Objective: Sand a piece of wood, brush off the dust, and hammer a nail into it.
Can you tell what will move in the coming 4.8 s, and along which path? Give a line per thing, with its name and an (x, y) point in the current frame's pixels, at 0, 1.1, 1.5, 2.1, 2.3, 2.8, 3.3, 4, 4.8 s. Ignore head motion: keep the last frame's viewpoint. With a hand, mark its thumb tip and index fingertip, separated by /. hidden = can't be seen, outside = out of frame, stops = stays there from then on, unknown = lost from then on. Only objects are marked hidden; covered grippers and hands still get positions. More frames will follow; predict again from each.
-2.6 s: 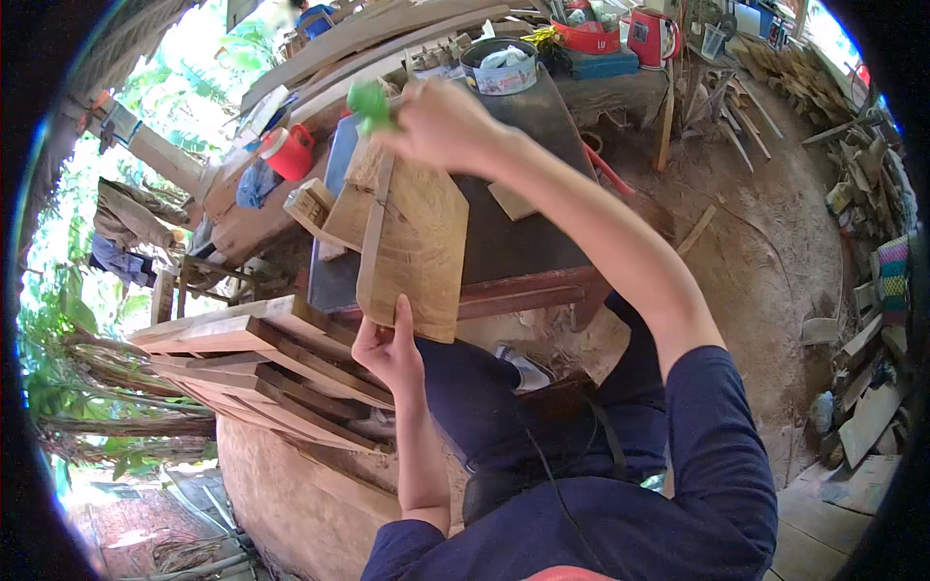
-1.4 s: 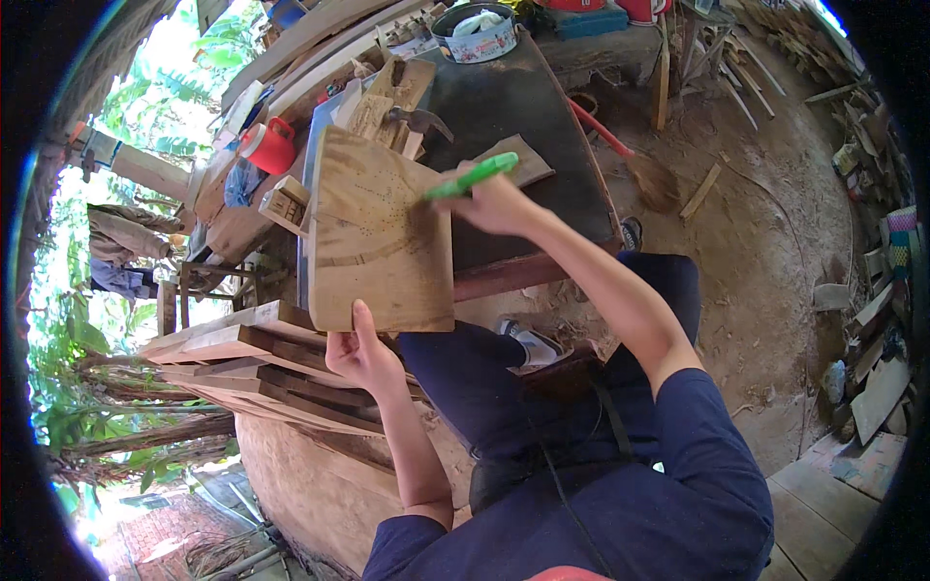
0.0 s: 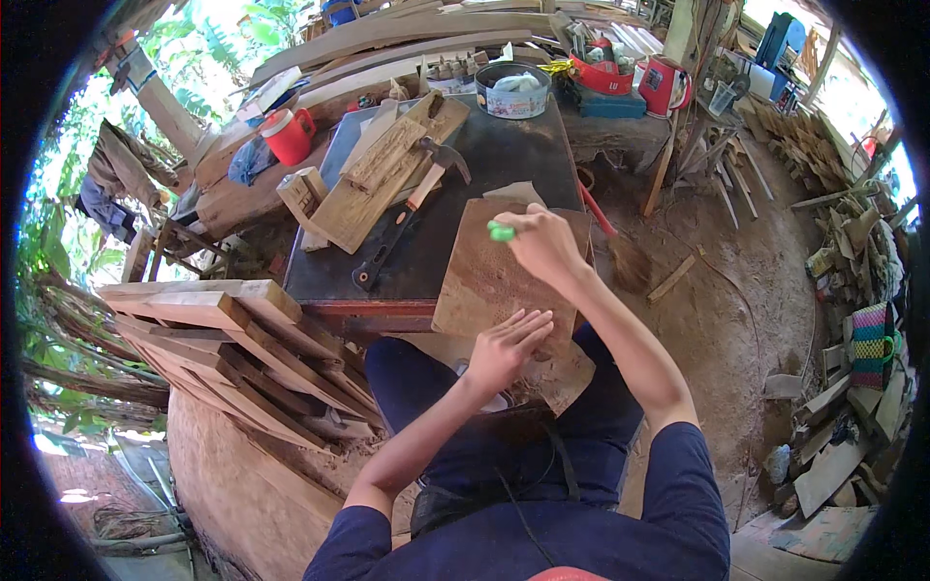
green-handled paintbrush: (503, 232) (531, 241) (570, 205) (604, 224) (565, 270) (522, 200) (448, 284) (490, 348) (457, 313)
left hand: (528, 352)/(549, 324) (527, 361)/(530, 330) (486, 346)/(477, 308) (480, 345)/(473, 314) (482, 346)/(468, 315) (464, 340)/(451, 307) (442, 337)/(451, 316) (485, 366)/(492, 367) (481, 347)/(479, 339)
right hand: (503, 241)/(491, 238) (518, 259)/(510, 248) (550, 221)/(549, 214) (577, 242)/(571, 237) (555, 272)/(550, 263) (496, 232)/(514, 237) (471, 283)/(480, 273) (487, 336)/(473, 317) (504, 360)/(495, 333)

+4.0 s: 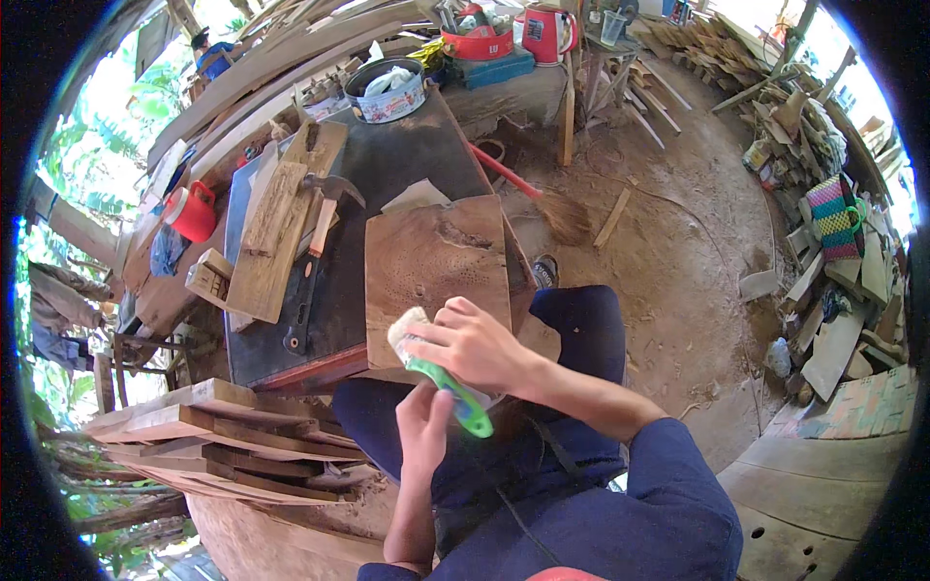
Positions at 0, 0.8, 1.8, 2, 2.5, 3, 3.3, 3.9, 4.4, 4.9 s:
green-handled paintbrush: (439, 372) (397, 348) (398, 174) stops
claw hammer with black grip: (315, 256) (315, 256) (315, 256) (310, 257) (314, 248) (422, 274) (467, 294) (458, 296) (458, 300) (465, 304)
left hand: (441, 390)/(450, 386) (431, 372)/(427, 364) (322, 344)/(300, 328) (313, 309)/(290, 291) (315, 293)/(298, 290) (415, 341)/(391, 325) (375, 284)/(370, 283) (299, 255)/(299, 251) (301, 256)/(300, 255) (397, 248)/(393, 240)
right hand: (433, 360)/(412, 346) (457, 380)/(440, 354) (447, 250)/(441, 230) (444, 252)/(436, 244) (444, 246)/(435, 242) (435, 257)/(431, 220) (461, 247)/(455, 232) (446, 267)/(441, 242) stops

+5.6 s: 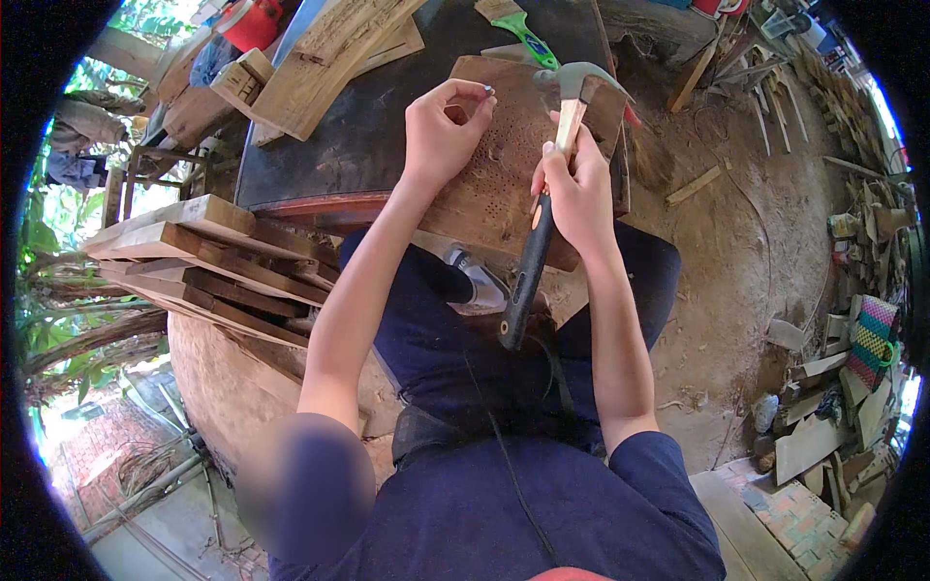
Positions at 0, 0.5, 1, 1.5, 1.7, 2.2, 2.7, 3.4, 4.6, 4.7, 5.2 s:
claw hammer with black grip: (548, 200) (559, 200) (571, 200) (587, 199) (616, 161) (632, 116) (640, 124) (639, 124) (625, 125) (620, 140) (597, 168)
small metal nail: (490, 92) (490, 90) (497, 90) (497, 93) (503, 97) (504, 95) (508, 101) (508, 100) (505, 97) (507, 102) (514, 98)
left hand: (490, 101)/(485, 94) (493, 104)/(484, 77) (495, 104)/(473, 59) (499, 107)/(475, 60) (501, 105)/(478, 57) (503, 104)/(475, 52) (506, 107)/(477, 50) (506, 107)/(478, 53) (504, 109)/(474, 54) (504, 110)/(474, 55) (508, 107)/(505, 92)
right hand: (547, 143)/(550, 116) (554, 144)/(553, 116) (551, 133)/(527, 97) (572, 126)/(535, 122) (586, 105)/(561, 113) (591, 91)/(594, 90) (591, 82)/(603, 85) (593, 90)/(599, 90) (582, 93)/(592, 95) (580, 100)/(592, 100) (588, 108)/(568, 129)

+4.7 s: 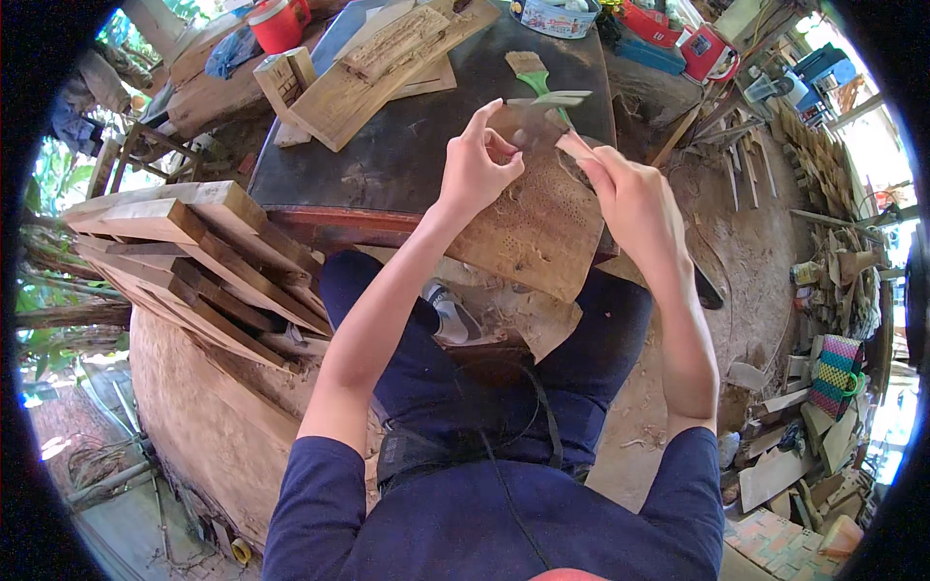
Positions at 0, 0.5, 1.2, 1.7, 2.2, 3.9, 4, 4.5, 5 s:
claw hammer with black grip: (618, 193) (594, 216) (575, 235) (579, 234) (618, 189) (623, 176) (622, 191) (575, 236) (563, 238)
left hand: (517, 156)/(499, 102) (521, 154)/(521, 140) (507, 141)/(499, 136) (511, 147)/(508, 121) (514, 146)/(474, 81) (514, 148)/(482, 89) (513, 147)/(486, 92) (511, 146)/(508, 139) (507, 144)/(502, 137)
right hand: (592, 157)/(600, 158) (594, 164)/(573, 180) (571, 176)/(554, 188) (572, 176)/(556, 185) (593, 158)/(600, 155) (590, 155)/(595, 151) (590, 153)/(599, 156) (572, 176)/(555, 192) (560, 177)/(544, 190)

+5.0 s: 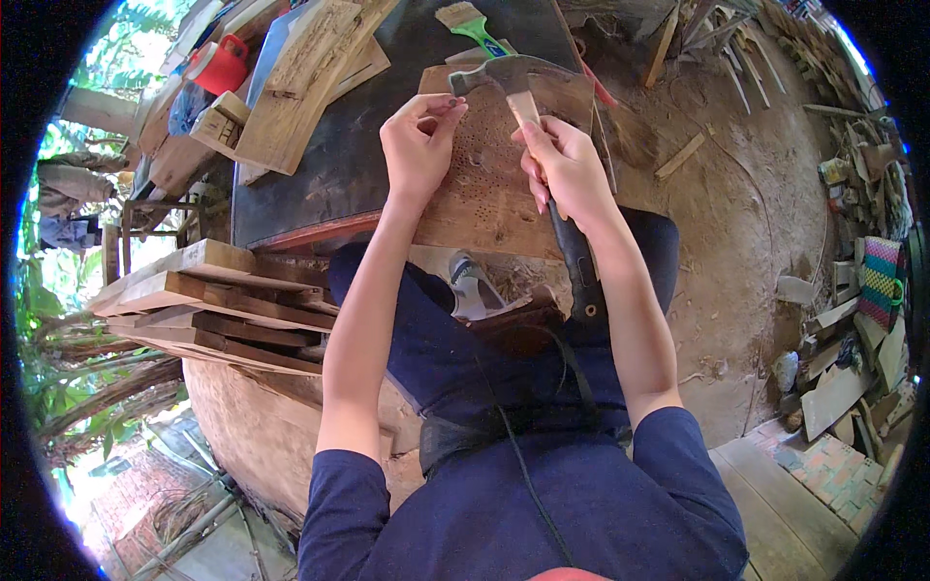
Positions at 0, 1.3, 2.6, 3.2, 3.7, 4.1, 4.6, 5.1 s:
claw hammer with black grip: (551, 189) (547, 192) (573, 121) (563, 99) (569, 103) (575, 148) (565, 179) (564, 180)
left hand: (462, 106)/(455, 100) (447, 102)/(442, 98) (463, 102)/(427, 72) (465, 101)/(424, 67) (465, 103)/(422, 67) (468, 104)/(457, 91) (460, 99)/(451, 96) (460, 100)/(450, 99)
right hand: (526, 123)/(516, 142) (516, 120)/(512, 141) (525, 95)/(511, 78) (517, 84)/(521, 75) (527, 85)/(523, 75) (544, 93)/(530, 113) (536, 120)/(523, 136) (535, 120)/(518, 136)

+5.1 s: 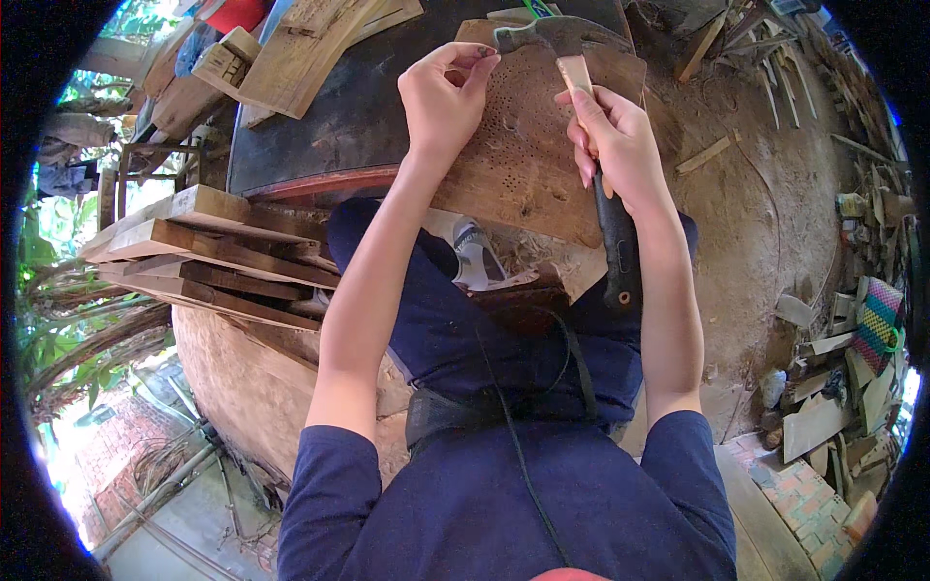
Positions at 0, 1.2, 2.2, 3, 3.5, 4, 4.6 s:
claw hammer with black grip: (599, 160) (637, 85) (617, 67) (646, 100) (660, 118) (609, 160) (598, 164)
left hand: (497, 58)/(485, 55) (500, 58)/(461, 9) (497, 61)/(459, 15) (500, 60)/(460, 13) (500, 62)/(468, 20) (495, 61)/(491, 53) (495, 60)/(491, 51)
right hand: (578, 92)/(555, 105) (592, 48)/(590, 37) (571, 42)/(573, 29) (584, 50)/(589, 37) (585, 65)/(592, 60) (599, 87)/(579, 100) (584, 86)/(573, 106)

